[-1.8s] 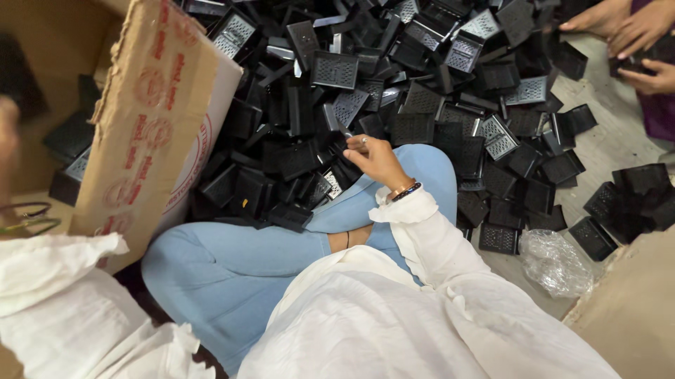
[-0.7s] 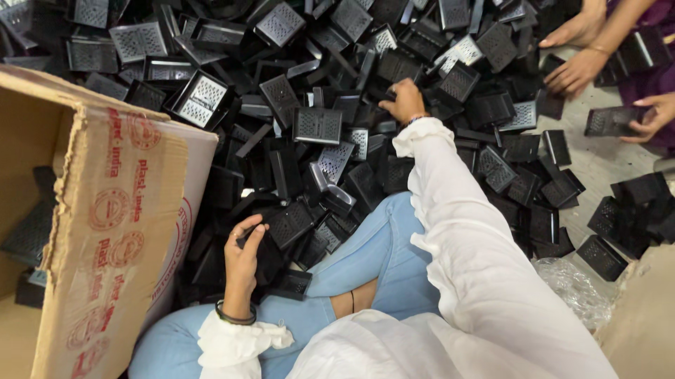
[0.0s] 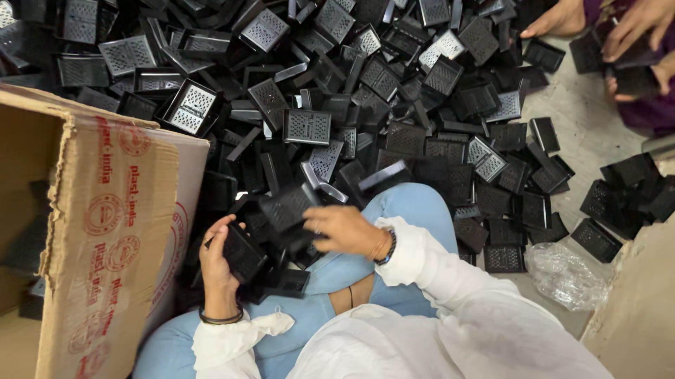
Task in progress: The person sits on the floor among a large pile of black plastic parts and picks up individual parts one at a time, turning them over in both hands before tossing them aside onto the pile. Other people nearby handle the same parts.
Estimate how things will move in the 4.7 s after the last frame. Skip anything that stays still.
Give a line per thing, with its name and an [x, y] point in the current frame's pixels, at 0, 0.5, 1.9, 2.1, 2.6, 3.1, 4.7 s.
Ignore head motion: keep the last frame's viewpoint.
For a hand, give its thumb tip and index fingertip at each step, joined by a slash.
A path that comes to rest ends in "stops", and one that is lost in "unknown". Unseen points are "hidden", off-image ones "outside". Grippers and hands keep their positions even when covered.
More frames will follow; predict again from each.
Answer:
black plastic case half: [242, 254] [241, 255] [249, 261] [254, 274] [262, 278] [252, 285] outside
black perforated plastic lid: hidden hidden [269, 274] [268, 274] [274, 276] [254, 279] outside
black perforated plastic tray: [290, 206] [280, 225] hidden hidden hidden hidden hidden
left hand: [224, 228]/[231, 219] [225, 229]/[231, 220] [195, 261]/[229, 229] [210, 280]/[234, 244] [215, 282]/[240, 248] [220, 271]/[223, 254] [1, 250]/outside
right hand: [316, 244]/[306, 225] [386, 57]/[416, 34] [260, 301]/[258, 264] [266, 305]/[261, 269] [276, 307]/[269, 271] [279, 291]/[264, 259] [349, 196]/[360, 162]

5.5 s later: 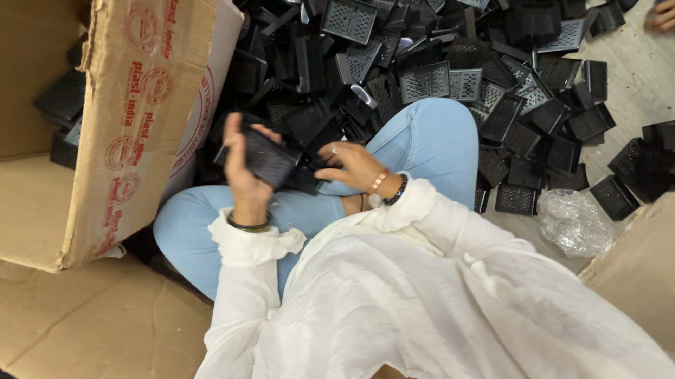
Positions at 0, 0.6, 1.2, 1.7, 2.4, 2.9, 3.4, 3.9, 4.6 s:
black plastic case half: [264, 158] [295, 183] [293, 149] [290, 163] [53, 66] hidden hidden hidden hidden
black perforated plastic lid: [306, 175] [318, 144] [306, 152] [296, 158] [58, 60] hidden hidden hidden hidden
left hand: [234, 136]/[239, 115] [284, 144]/[287, 143] [251, 130]/[280, 118] [278, 136]/[275, 124] [92, 59]/[29, 59] [290, 158]/[268, 133] [189, 235]/[181, 234] [221, 303]/[213, 298] [115, 366]/[88, 371]
right hand: [324, 174]/[323, 153] [329, 154]/[326, 117] [305, 173]/[302, 140] [308, 166]/[302, 139] [370, 125]/[377, 116] [344, 124]/[347, 118] [331, 162]/[331, 152] [337, 168]/[335, 161] [275, 191]/[266, 183]

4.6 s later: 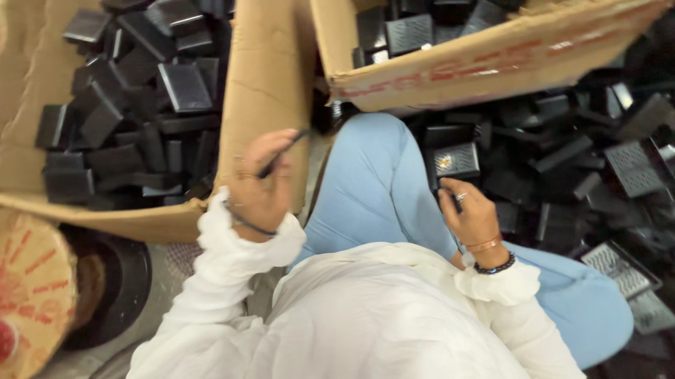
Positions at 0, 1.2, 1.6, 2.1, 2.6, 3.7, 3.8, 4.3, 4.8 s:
black mobile phone: [283, 153] outside hidden hidden hidden hidden hidden hidden hidden
left hand: [292, 157]/[288, 143] [226, 335]/[226, 338] [382, 248]/[377, 194] [481, 238]/[494, 235] [498, 257]/[511, 260] [623, 304]/[651, 315] [618, 287]/[653, 296] [561, 187]/[604, 162] [546, 168]/[579, 125]
right hand: [440, 191]/[443, 180] [402, 175]/[403, 167] [502, 186]/[507, 179] outside [556, 364]/[591, 376] [645, 341]/[655, 346] [646, 332]/[660, 332] [592, 212]/[613, 197] [652, 286]/outside

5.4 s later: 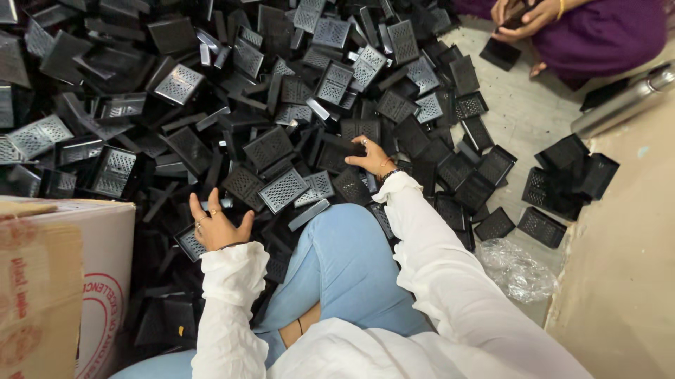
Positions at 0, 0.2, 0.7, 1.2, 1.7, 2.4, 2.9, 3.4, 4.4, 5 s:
black plastic case half: hidden hidden hidden [187, 267] [197, 276] [186, 306] [197, 305] [194, 335] [190, 316] [185, 329]
black perforated plastic lid: hidden hidden hidden hidden hidden hidden [325, 157] [177, 311] [201, 313] [187, 325]
left hand: [253, 214]/[213, 189] [247, 219]/[209, 194] [212, 296]/[189, 283] [195, 275]/[175, 264] [188, 283]/[192, 266] [144, 299]/[150, 283] [170, 290]/[167, 283] [160, 310]/[191, 289] [147, 319]/[173, 290] [139, 327]/[150, 307]
right hand: [342, 159]/[346, 139] [338, 159]/[342, 142] [309, 164]/[321, 139] [207, 274]/[209, 249] [212, 273]/[214, 259] [288, 180]/[292, 162] [312, 165]/[317, 161] [200, 334]/[194, 324] [199, 346]/[190, 311] [213, 319]/[205, 305]

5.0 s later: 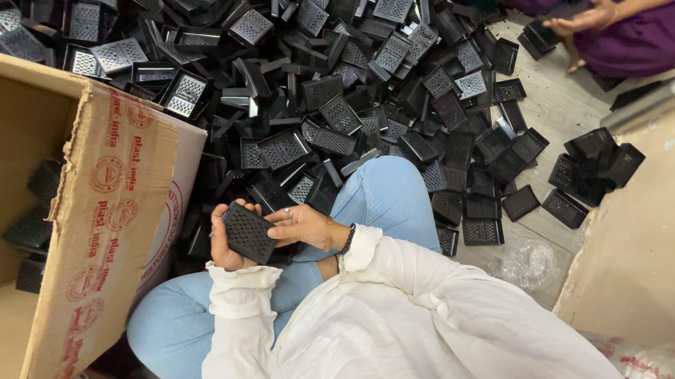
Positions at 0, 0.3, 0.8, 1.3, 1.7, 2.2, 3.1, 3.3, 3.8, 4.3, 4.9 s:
black plastic case half: [248, 235] [259, 197] [288, 210] [282, 209] [258, 207] [25, 245] hidden hidden hidden hidden hidden
black perforated plastic lid: [250, 232] [260, 193] [290, 208] [284, 207] [259, 205] [25, 243] hidden hidden hidden hidden hidden
black plastic case half: [334, 141] [334, 141] [334, 141] [334, 141] [334, 141] [324, 140] [254, 230] [217, 231] [215, 234] [222, 236] [222, 237]
left hand: [213, 222]/[223, 207] [265, 216]/[258, 204] [286, 232]/[281, 217] [275, 230]/[271, 218] [254, 226]/[245, 219] [55, 228]/[14, 228] [231, 214]/[247, 204] [201, 226]/[190, 211] [199, 228]/[189, 213] [193, 230]/[191, 215] [189, 226]/[194, 217]
right hand: [273, 231]/[262, 222] [285, 206]/[278, 194] [290, 185]/[283, 178] [293, 185]/[283, 182] [287, 192]/[280, 180] [312, 164]/[313, 156] [275, 267]/[263, 257] [297, 240]/[293, 230] [316, 189]/[317, 178] [323, 183]/[317, 163] [286, 251]/[276, 246]

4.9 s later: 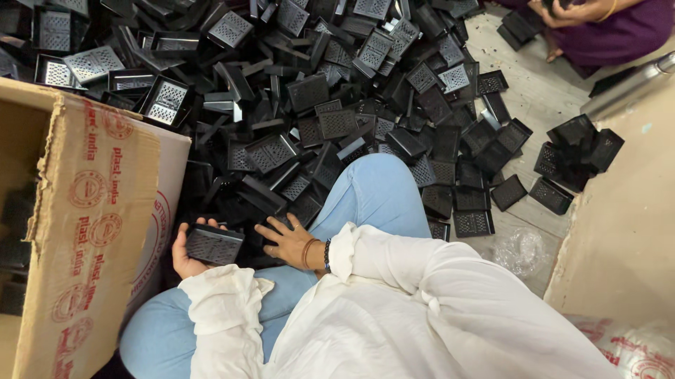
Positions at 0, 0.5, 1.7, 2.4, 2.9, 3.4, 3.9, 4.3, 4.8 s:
black plastic case half: [214, 245] [219, 245] [234, 244] [244, 242] [253, 241] [257, 238] [246, 236] [265, 232] [250, 231]
black perforated plastic lid: hidden hidden hidden hidden hidden hidden [295, 125] [259, 208] [282, 213]
left hand: [179, 236]/[184, 226] [188, 235]/[191, 225] [204, 231]/[207, 222] [217, 226]/[222, 217] [226, 224]/[229, 216] [232, 221]/[232, 213] [221, 222]/[220, 213] [259, 213]/[249, 193] [197, 231]/[229, 197]
right hand: [280, 254]/[270, 251] [282, 249]/[271, 237] [334, 161]/[338, 138] [416, 222]/[413, 241] [395, 194]/[387, 187] [371, 159]/[366, 157] [310, 139]/[307, 126] [277, 216]/[269, 198] [281, 228]/[274, 198]

